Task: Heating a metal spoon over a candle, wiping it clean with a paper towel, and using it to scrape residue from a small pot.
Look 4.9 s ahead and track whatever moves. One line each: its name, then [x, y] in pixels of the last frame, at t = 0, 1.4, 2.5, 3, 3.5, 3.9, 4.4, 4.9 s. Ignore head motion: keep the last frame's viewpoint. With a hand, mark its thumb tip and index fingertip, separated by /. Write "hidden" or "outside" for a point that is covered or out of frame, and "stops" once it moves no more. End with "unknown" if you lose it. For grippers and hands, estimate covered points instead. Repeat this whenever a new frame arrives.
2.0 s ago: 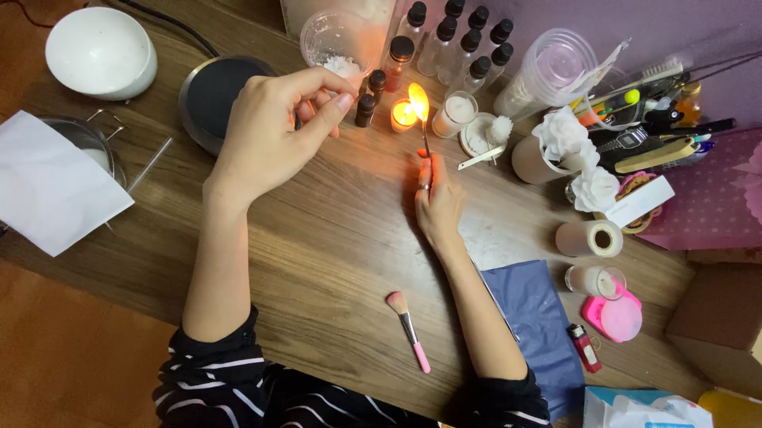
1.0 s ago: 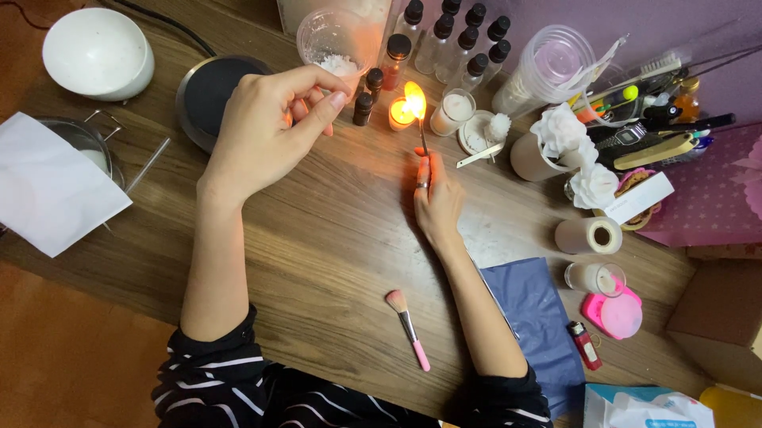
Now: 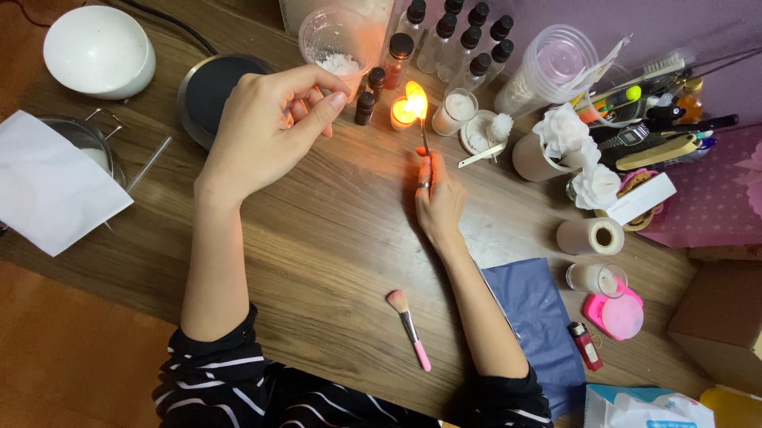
metal spoon: [424, 136] [423, 137] [427, 140] [449, 134] [445, 137] stops
right hand: [430, 163]/[419, 154] [428, 163]/[419, 154] [433, 168]/[421, 159] [455, 178]/[455, 143] [458, 161]/[457, 147] [457, 163]/[455, 146] stops

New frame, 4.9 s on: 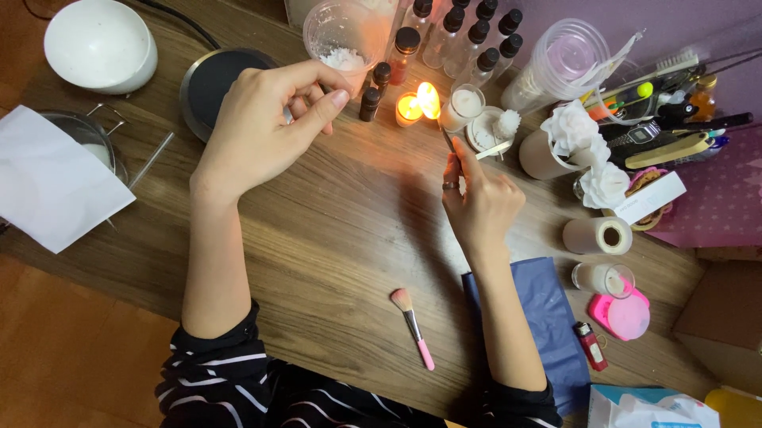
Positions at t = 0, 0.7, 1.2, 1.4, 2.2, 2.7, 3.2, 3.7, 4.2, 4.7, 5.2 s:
metal spoon: [445, 136] [442, 136] [444, 135] [445, 135] [446, 136] [461, 134] [483, 130] [468, 124] [462, 128] [458, 130] [454, 130]
right hand: [463, 160]/[456, 143] [459, 158]/[453, 142] [461, 157]/[455, 142] [461, 158]/[455, 141] [464, 159]/[456, 143] [478, 154]/[474, 138] [500, 141]/[516, 133] [487, 142]/[495, 125] [478, 144]/[484, 132] [473, 146]/[478, 136] [467, 147]/[474, 135]

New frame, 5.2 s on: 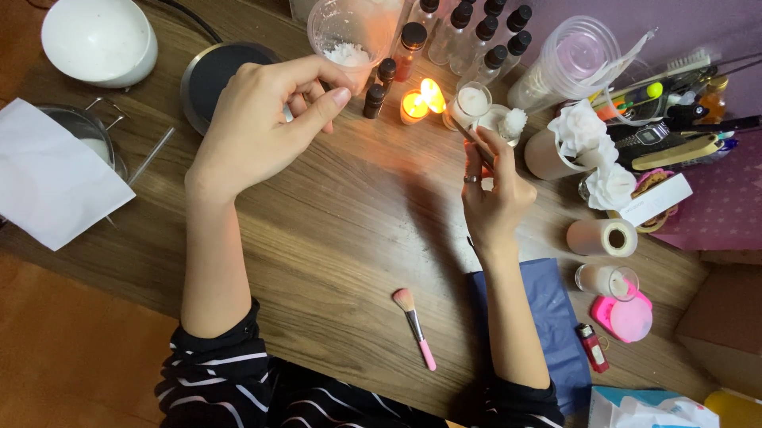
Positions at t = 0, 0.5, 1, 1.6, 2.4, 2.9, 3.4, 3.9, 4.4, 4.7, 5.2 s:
metal spoon: [462, 128] [462, 128] [459, 128] [457, 127] [457, 127] [479, 120] [464, 134] stops
left hand: [343, 95]/[348, 103] [343, 95]/[349, 102] [345, 95]/[352, 100] [343, 94]/[352, 101] [344, 94]/[348, 104] [359, 73]/[369, 67] [392, 105]/[389, 89] [383, 101]/[375, 106] [381, 108]/[395, 85] [383, 106]/[401, 104] [386, 105]/[407, 95]
right hand: [474, 145]/[482, 134] [473, 147]/[481, 135] [475, 144]/[478, 135] [473, 144]/[475, 136] [471, 145]/[473, 138] [533, 160]/[533, 155] [521, 168]/[523, 162] [513, 171]/[514, 166] [514, 172]/[517, 166] [515, 174]/[517, 168] [511, 179]/[514, 174]

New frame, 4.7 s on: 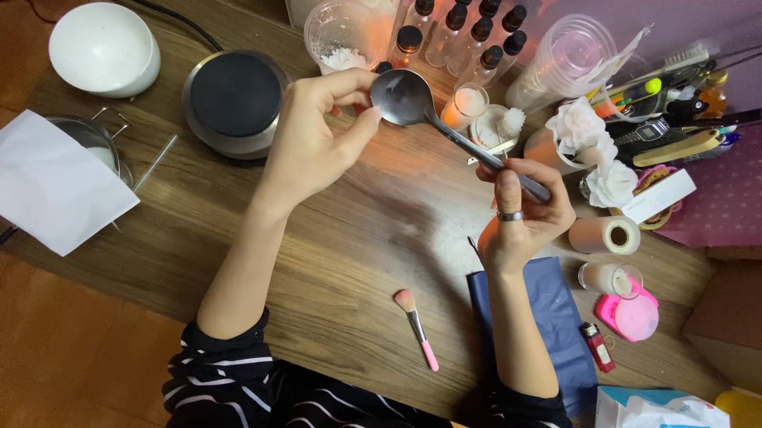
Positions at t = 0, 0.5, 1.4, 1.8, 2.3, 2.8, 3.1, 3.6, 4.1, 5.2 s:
metal spoon: [456, 138] [456, 137] [446, 141] [465, 135] [463, 138] [451, 147] [447, 146] [437, 148] [438, 147] [442, 175]
left hand: [375, 108]/[393, 107] [378, 107]/[399, 97] [378, 89]/[355, 133] [398, 107]/[413, 88] [346, 57]/[363, 82] [373, 87]/[364, 101] [380, 94]/[371, 100] [376, 98]/[387, 103] [370, 104]/[387, 102] [401, 147]/[420, 153]
right hand: [508, 172]/[511, 167] [505, 178]/[508, 173] [494, 187]/[495, 179] [512, 177]/[514, 167] [513, 178]/[514, 170] [499, 189]/[500, 181] [501, 182]/[500, 172] [490, 181]/[488, 174] [490, 172]/[488, 165] [459, 185]/[459, 184]

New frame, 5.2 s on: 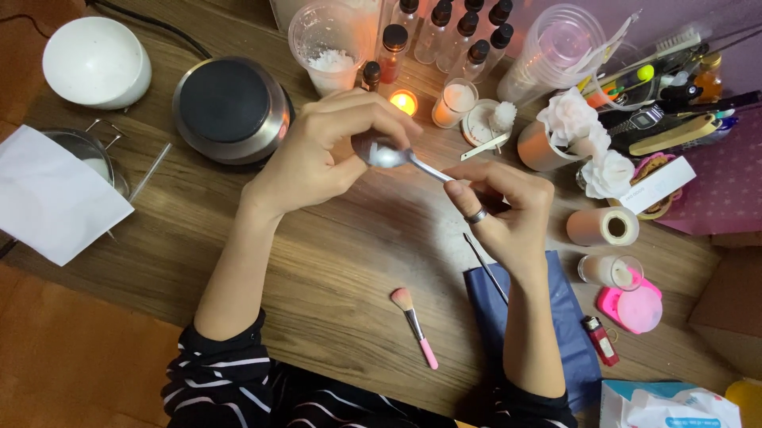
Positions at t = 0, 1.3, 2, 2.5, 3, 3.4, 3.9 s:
metal spoon: [431, 171] [454, 174] [335, 182] [285, 142] [275, 132] [293, 122] [314, 125]
white paper towel: [52, 194] [52, 194] [52, 194] [52, 194] [52, 194] outside [117, 24]
left hand: [387, 144]/[406, 150] [250, 52]/[274, 59] outside [141, 94]/[141, 89] [136, 227]/[73, 185] outside outside/[17, 20]
right hand: [449, 180]/[449, 179] [467, 183]/[480, 187] [343, 200]/[362, 172] [300, 161]/[311, 157] [294, 152]/[293, 147] [313, 138]/[304, 153] [334, 142]/[321, 155]

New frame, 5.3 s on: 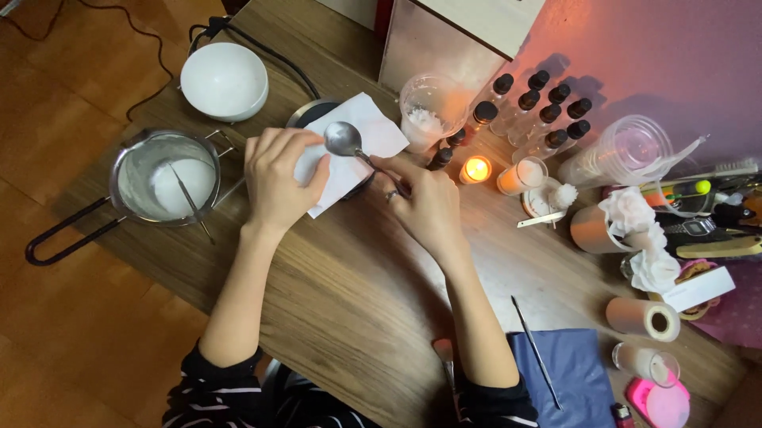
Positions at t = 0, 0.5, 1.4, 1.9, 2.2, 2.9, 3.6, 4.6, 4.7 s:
white paper towel: [337, 164] [344, 150] stops
left hand: [326, 155]/[321, 144] [346, 161]/[337, 137] [352, 167]/[344, 141] [353, 169]/[344, 141] [355, 168]/[346, 141] [355, 168]/[346, 142] [357, 171]/[346, 141] [345, 171]/[328, 175] [350, 177]/[332, 175]

